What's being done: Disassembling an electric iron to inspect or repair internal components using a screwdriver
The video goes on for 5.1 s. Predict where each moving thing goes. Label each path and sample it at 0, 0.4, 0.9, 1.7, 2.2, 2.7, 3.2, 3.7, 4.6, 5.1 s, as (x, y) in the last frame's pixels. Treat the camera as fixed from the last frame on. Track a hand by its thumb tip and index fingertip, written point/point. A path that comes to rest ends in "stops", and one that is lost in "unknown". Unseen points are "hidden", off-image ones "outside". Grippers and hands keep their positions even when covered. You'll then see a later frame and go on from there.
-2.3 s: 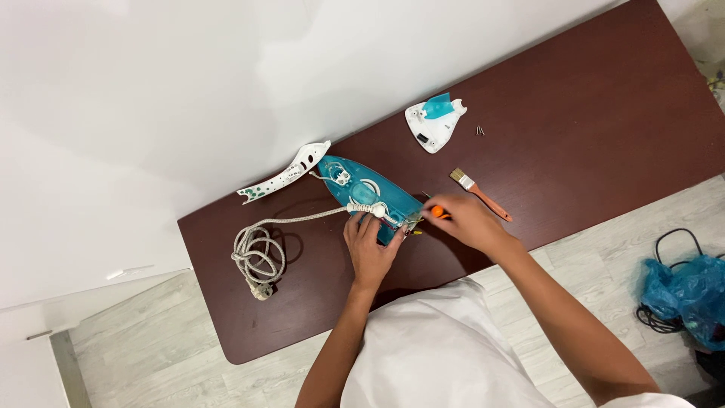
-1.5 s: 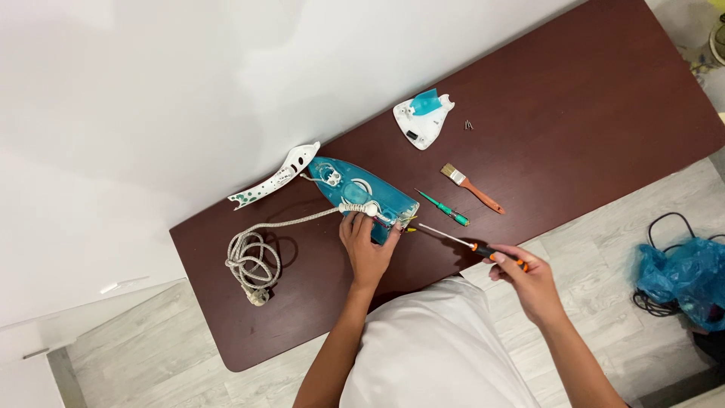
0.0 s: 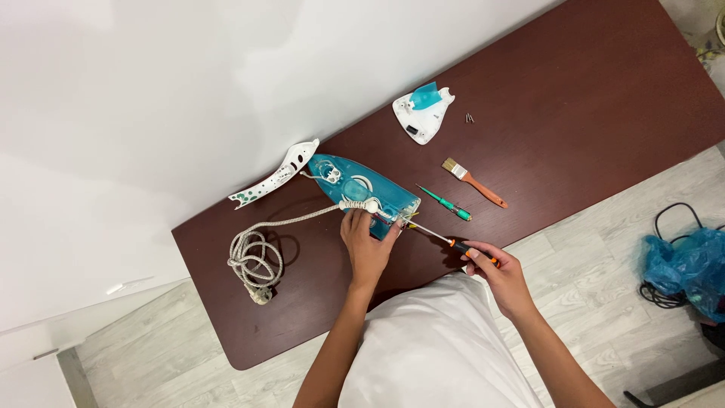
left hand: (400, 223)/(377, 208) (400, 223)/(375, 204) (401, 223)/(376, 205) (399, 225)/(386, 233) (397, 228)/(397, 228) (397, 229)/(396, 228) (399, 230)/(398, 227) (399, 227)/(399, 226) (407, 226)/(369, 214) (399, 226)/(378, 222)

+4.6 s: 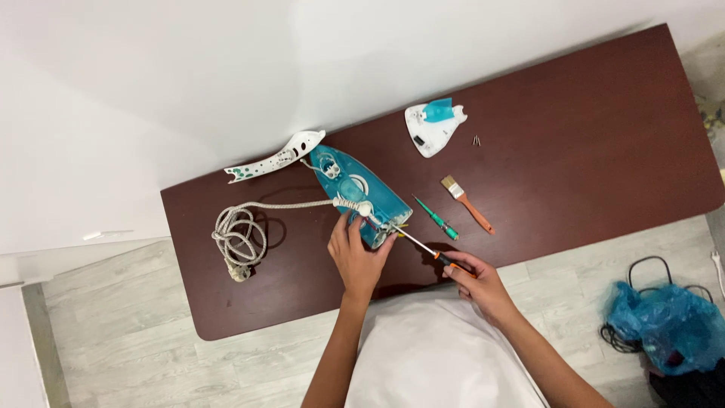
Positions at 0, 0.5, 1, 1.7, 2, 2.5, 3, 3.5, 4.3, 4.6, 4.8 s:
right hand: (447, 270)/(445, 254) (443, 272)/(443, 256) (445, 271)/(444, 257) (445, 265)/(438, 265) (442, 266)/(434, 264) (440, 266)/(433, 264) (435, 271)/(440, 261) (433, 270)/(439, 252) (426, 266)/(432, 257) (423, 268)/(432, 255) (431, 252)/(427, 275)

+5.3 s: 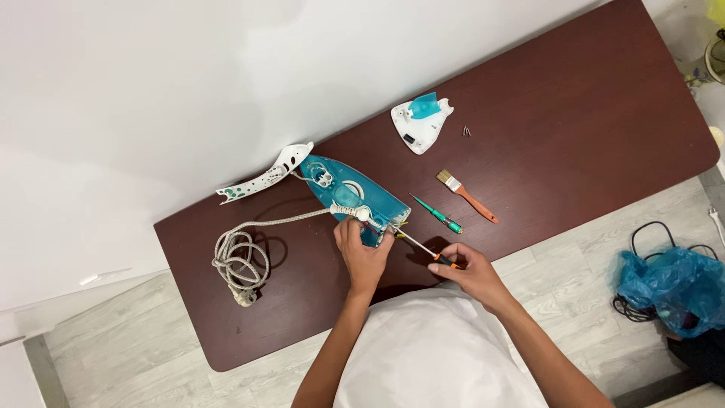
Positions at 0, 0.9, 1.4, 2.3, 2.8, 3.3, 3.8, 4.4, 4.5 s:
orange and black screwdriver: (436, 256) (437, 254) (435, 250) (437, 253) (434, 251) (436, 253) (469, 163) (466, 186) (460, 202)
left hand: (388, 230)/(368, 231) (388, 232)/(369, 232) (386, 232)/(369, 231) (387, 234)/(368, 230) (387, 233)/(369, 231) (388, 233)/(368, 232) (388, 233)/(369, 232) (393, 240)/(366, 228) (376, 243)/(354, 229)
right hand: (430, 265)/(438, 261) (439, 249)/(443, 273) (438, 250)/(435, 251) (436, 257)/(437, 252) (433, 261)/(432, 248) (435, 260)/(430, 257) (461, 171)/(463, 160) (468, 193)/(463, 181) (465, 216)/(458, 201)

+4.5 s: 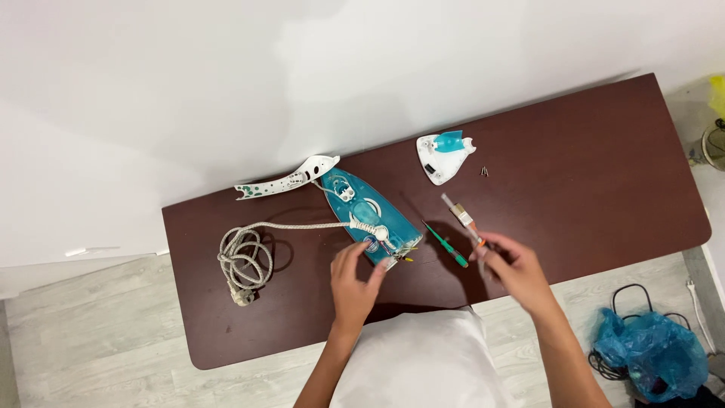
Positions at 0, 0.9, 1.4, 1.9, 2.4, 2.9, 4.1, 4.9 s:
orange and black screwdriver: (475, 236) (454, 278) (456, 284) (456, 284) (449, 288) (444, 305) (435, 295) (436, 293)
left hand: (390, 262)/(370, 245) (411, 248)/(411, 226) (402, 245)/(405, 237) (396, 256)/(401, 250) (394, 261)/(400, 256) (400, 277)/(407, 271) (397, 253)/(385, 221) (396, 254)/(385, 221)
right hand: (478, 249)/(473, 235) (455, 290)/(444, 271) (457, 295)/(448, 275) (465, 296)/(452, 278) (454, 303)/(453, 283) (447, 317)/(445, 308) (437, 306)/(435, 294) (437, 305)/(435, 293)

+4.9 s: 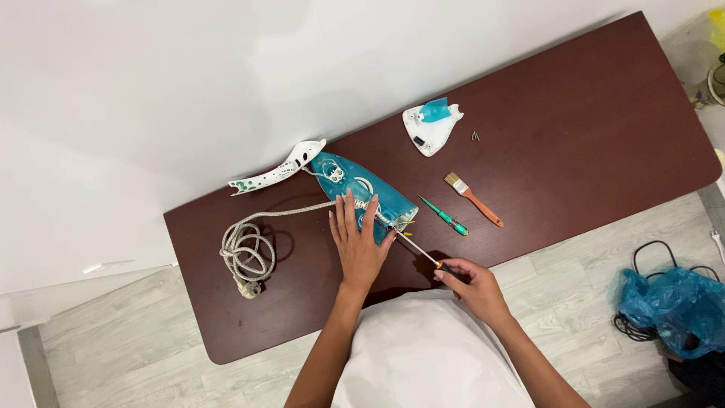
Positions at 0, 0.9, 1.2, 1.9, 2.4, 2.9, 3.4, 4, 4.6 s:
right hand: (440, 276)/(437, 265) (441, 271)/(440, 257) (442, 269)/(441, 253) (442, 269)/(442, 254) (445, 268)/(445, 255) (444, 270)/(443, 255) (446, 257)/(440, 262) (437, 269)/(441, 267) (444, 254)/(444, 278)

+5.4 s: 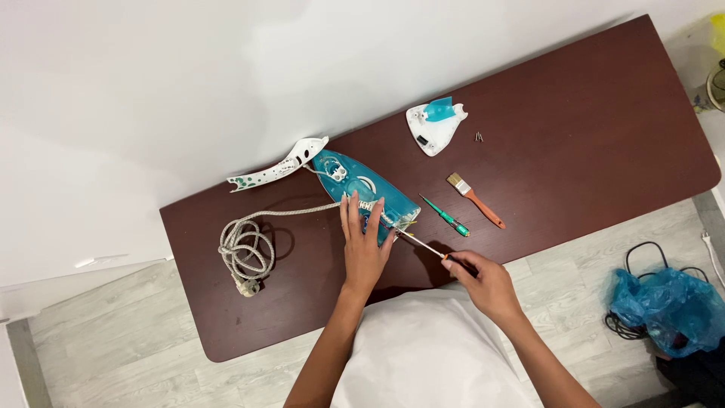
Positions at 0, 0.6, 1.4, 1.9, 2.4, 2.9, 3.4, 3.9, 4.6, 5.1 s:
orange and black screwdriver: (443, 256) (441, 258) (437, 260) (439, 259) (440, 266) (432, 257) (429, 253) (453, 249) (526, 188) (525, 193)
left hand: (391, 228)/(382, 198) (392, 228)/(381, 199) (391, 228)/(381, 199) (391, 228)/(382, 199) (391, 227)/(383, 198) (390, 227)/(383, 198) (389, 227)/(382, 198) (391, 238)/(365, 201) (363, 222)/(347, 195) (375, 240)/(367, 228)
right hand: (446, 263)/(447, 260) (446, 260)/(443, 275) (432, 273)/(436, 255) (434, 269)/(434, 257) (433, 256)/(430, 263) (427, 252)/(424, 259) (422, 249)/(415, 251) (450, 246)/(441, 248) (520, 187)/(515, 174) (494, 194)/(500, 180)

